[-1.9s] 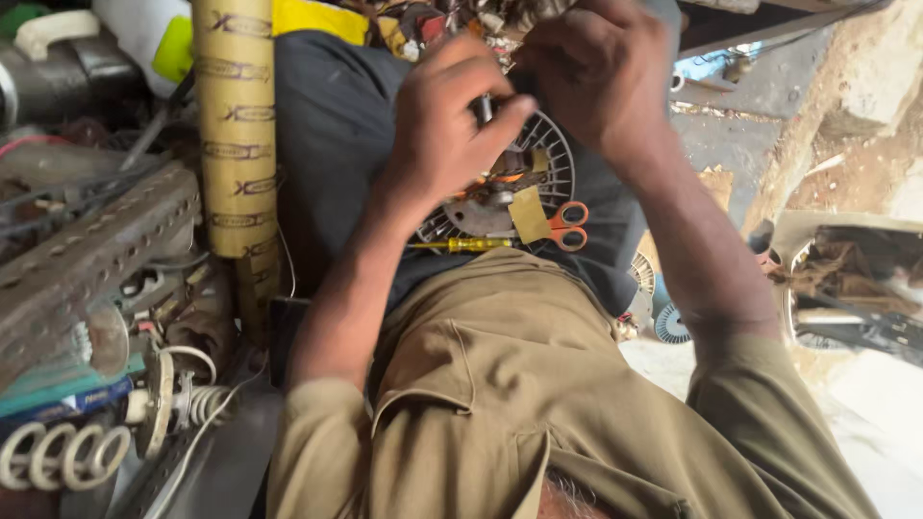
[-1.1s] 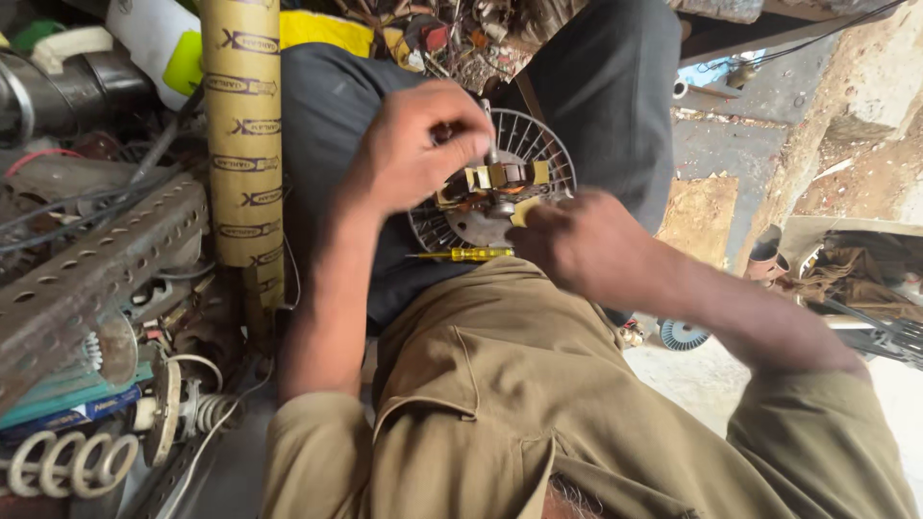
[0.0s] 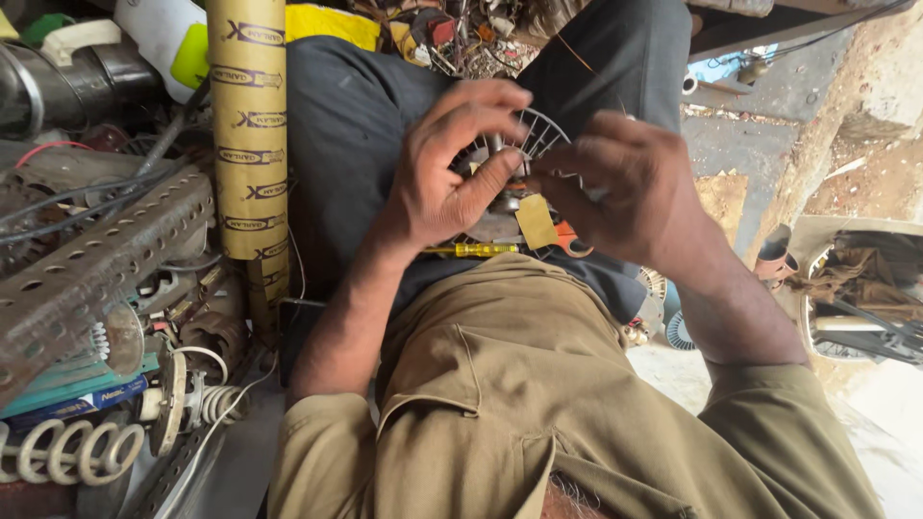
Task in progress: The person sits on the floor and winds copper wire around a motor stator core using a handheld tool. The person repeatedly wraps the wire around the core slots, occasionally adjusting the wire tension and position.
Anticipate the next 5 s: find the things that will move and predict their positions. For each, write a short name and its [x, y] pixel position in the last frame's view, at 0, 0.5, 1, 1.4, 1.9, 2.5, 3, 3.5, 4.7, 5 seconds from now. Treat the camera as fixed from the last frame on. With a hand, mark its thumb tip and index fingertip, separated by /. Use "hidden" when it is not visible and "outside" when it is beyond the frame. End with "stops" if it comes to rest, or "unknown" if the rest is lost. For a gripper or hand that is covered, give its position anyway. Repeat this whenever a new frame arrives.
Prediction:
thin copper wire: [574, 53] [579, 68] [582, 80] hidden hidden hidden hidden hidden hidden hidden
left hand: [515, 160]/[511, 122] [523, 131]/[522, 121] [529, 178]/[530, 180] [538, 113]/[514, 100] [505, 138]/[499, 131] [519, 150]/[508, 143] [509, 201]/[507, 186] [486, 208]/[482, 197] [490, 190]/[483, 187] [541, 102]/[522, 91]
right hand: [543, 182]/[548, 170] [536, 146]/[542, 141] [584, 211]/[590, 196] [540, 100]/[529, 93] [524, 82]/[528, 70] [534, 85]/[541, 72] [546, 124]/[547, 115] [579, 166]/[584, 166] [570, 191]/[564, 188] [549, 73]/[558, 70]

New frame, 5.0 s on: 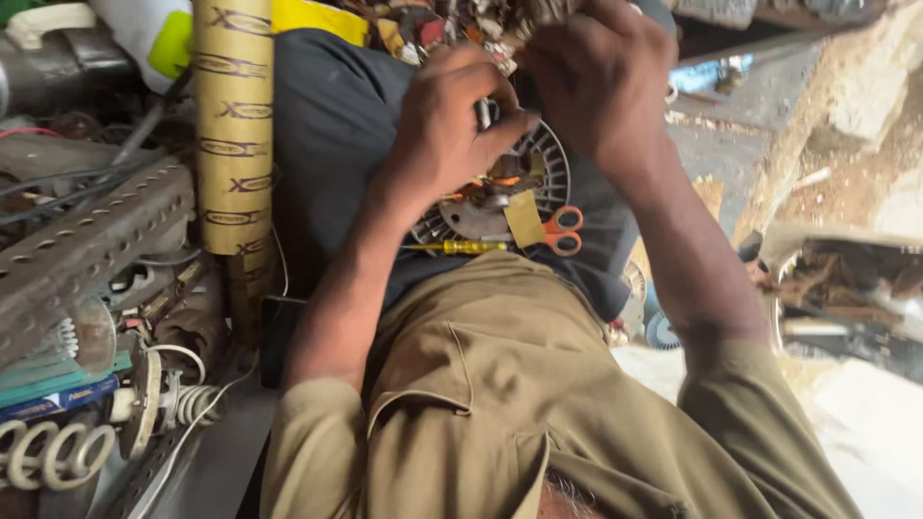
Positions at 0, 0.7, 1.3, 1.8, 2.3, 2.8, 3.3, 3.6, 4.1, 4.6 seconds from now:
thin copper wire: hidden hidden hidden hidden [541, 33] [553, 56] [566, 80] [553, 82] [532, 87] [511, 91]
left hand: [531, 106]/[512, 95] [508, 118]/[496, 105] [532, 134]/[512, 125] [515, 112]/[508, 110] [504, 177]/[499, 170] [492, 203]/[495, 192] [492, 150]/[502, 135] [506, 113]/[496, 100] [509, 201]/[507, 188] [489, 150]/[487, 140]
right hand: [537, 79]/[546, 77] [506, 173]/[530, 165] [527, 157]/[536, 154] [527, 117]/[529, 105] [529, 110]/[535, 104] [559, 168]/[559, 143] [549, 227]/[548, 231] [511, 97]/[517, 90] [571, 136]/[578, 128] [510, 228]/[480, 203]

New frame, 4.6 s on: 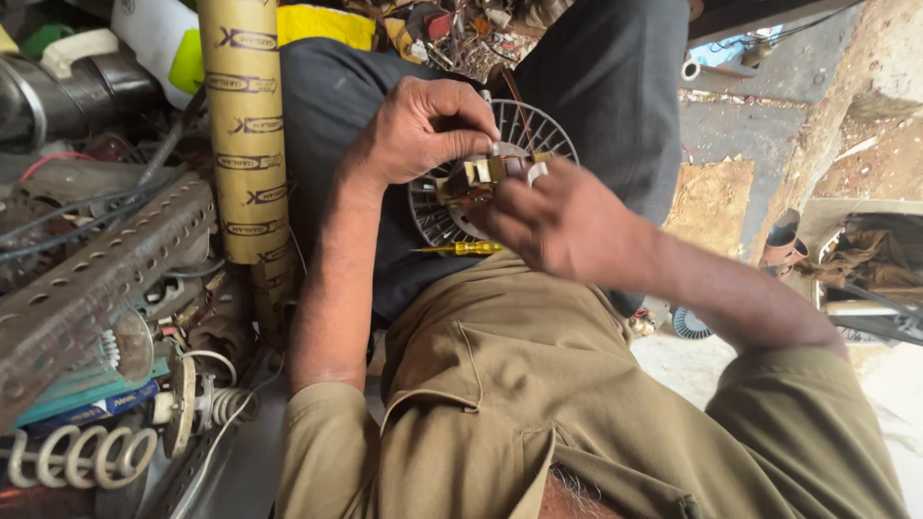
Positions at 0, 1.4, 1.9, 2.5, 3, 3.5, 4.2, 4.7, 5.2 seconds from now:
thin copper wire: [512, 89] hidden hidden hidden [558, 62] [528, 77] [528, 91] [527, 101] [537, 83]
left hand: [491, 151]/[490, 140] [494, 165]/[490, 158] [503, 194]/[505, 183] [499, 204]/[502, 195] [494, 182]/[490, 165] [505, 126]/[507, 118] [510, 189]/[502, 168] [516, 128]/[512, 110] [523, 123]/[511, 108]
right hand: [516, 230]/[483, 206] [532, 106]/[537, 95] [547, 130]/[549, 121] [546, 145]/[550, 131] [559, 214]/[570, 187] [541, 235]/[542, 227] [569, 172]/[588, 159] [551, 235]/[553, 226] [528, 152]/[544, 158]

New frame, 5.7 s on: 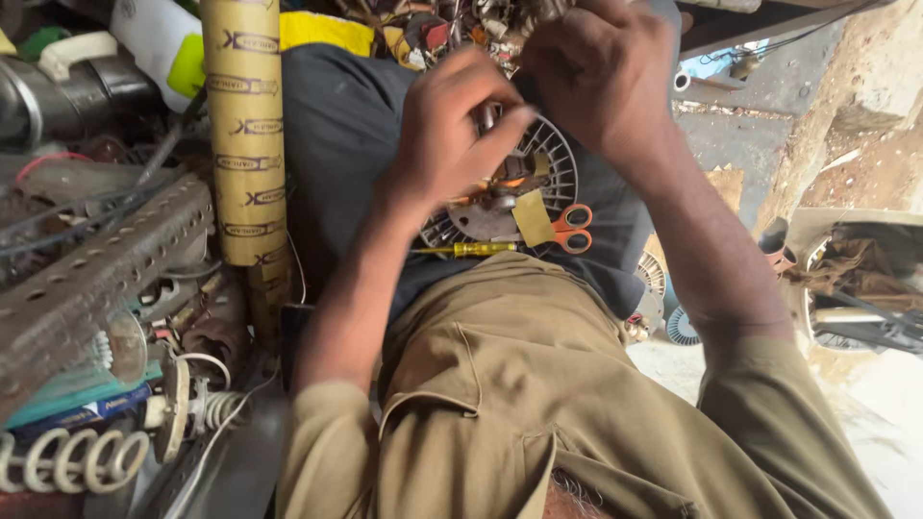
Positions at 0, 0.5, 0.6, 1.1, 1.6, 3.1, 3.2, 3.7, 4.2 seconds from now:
thin copper wire: [544, 69] [554, 50] [552, 42] [549, 60] [624, 70] hidden hidden hidden hidden
left hand: [518, 115]/[505, 114] [510, 218]/[511, 207] [504, 218]/[504, 206] [510, 202]/[501, 197] [508, 202]/[497, 166] [506, 104]/[495, 99] [513, 124]/[501, 109] [513, 98]/[499, 96] [504, 156]/[500, 148]
right hand: [522, 104]/[535, 96] [571, 170]/[560, 160] [561, 161]/[553, 154] [530, 127]/[528, 117] [562, 191]/[559, 181] [528, 99]/[528, 93] [519, 172]/[533, 171] [521, 99]/[530, 93] [536, 94]/[539, 77]

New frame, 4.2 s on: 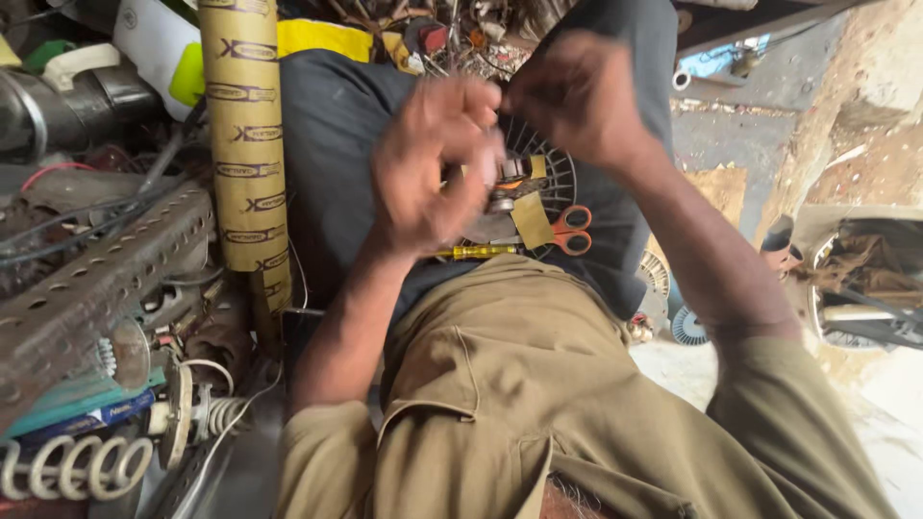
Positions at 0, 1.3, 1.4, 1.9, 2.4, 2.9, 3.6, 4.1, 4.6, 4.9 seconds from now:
thin copper wire: hidden hidden [529, 93] hidden hidden hidden hidden [515, 29] [579, 72] [532, 56]
left hand: [498, 157]/[494, 150] [512, 110]/[501, 100] [492, 124]/[496, 113] [513, 117]/[495, 101] [500, 143]/[491, 139] [501, 183]/[501, 174] [502, 114]/[490, 100] [501, 178]/[493, 175] [499, 198]/[505, 187] [495, 196]/[494, 184]
right hand: [530, 93]/[533, 76] [525, 115]/[531, 106] [531, 192]/[539, 178] [524, 111]/[537, 106] [522, 102]/[529, 90] [529, 125]/[527, 114] [520, 108]/[525, 99] [526, 123]/[537, 110] [558, 202]/[552, 189] [509, 131]/[502, 118]

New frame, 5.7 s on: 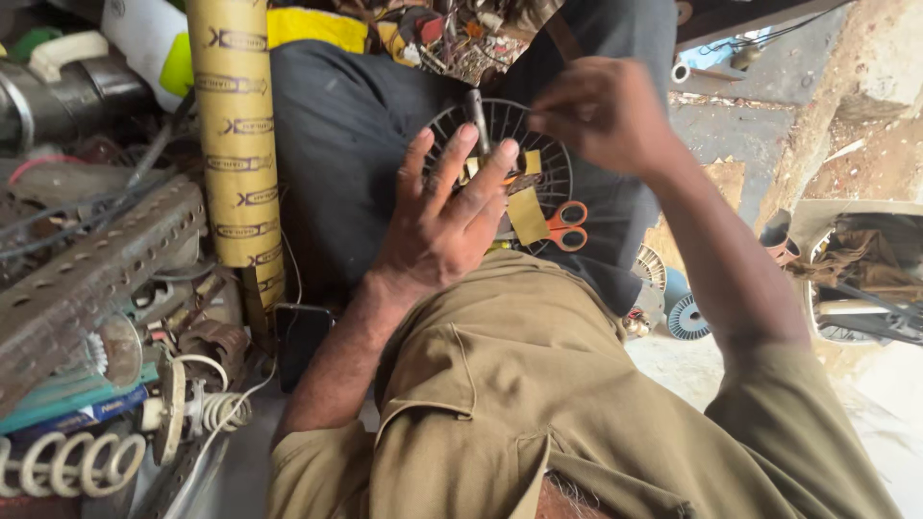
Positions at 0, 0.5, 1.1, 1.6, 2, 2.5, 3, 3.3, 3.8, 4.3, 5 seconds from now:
thin copper wire: [562, 39] [561, 70] [529, 84] [503, 95] [523, 81] [546, 64] hidden hidden hidden [541, 58] hidden
left hand: [503, 202]/[495, 193] [501, 174]/[503, 163] [506, 165]/[514, 154] [524, 132]/[525, 121] [503, 127]/[491, 121] [503, 196]/[501, 178] [492, 218]/[499, 207] [525, 128]/[507, 112] [499, 138]/[496, 124] [496, 198]/[497, 184] [503, 141]/[489, 136]
right hand: [540, 132]/[538, 121] [569, 215]/[559, 205] [548, 211]/[547, 203] [527, 222]/[534, 215] [546, 77]/[551, 76] [532, 130]/[535, 116] [555, 172]/[557, 159] [524, 150]/[533, 140] [517, 94]/[528, 90] [523, 120]/[532, 112] [514, 94]/[517, 87]

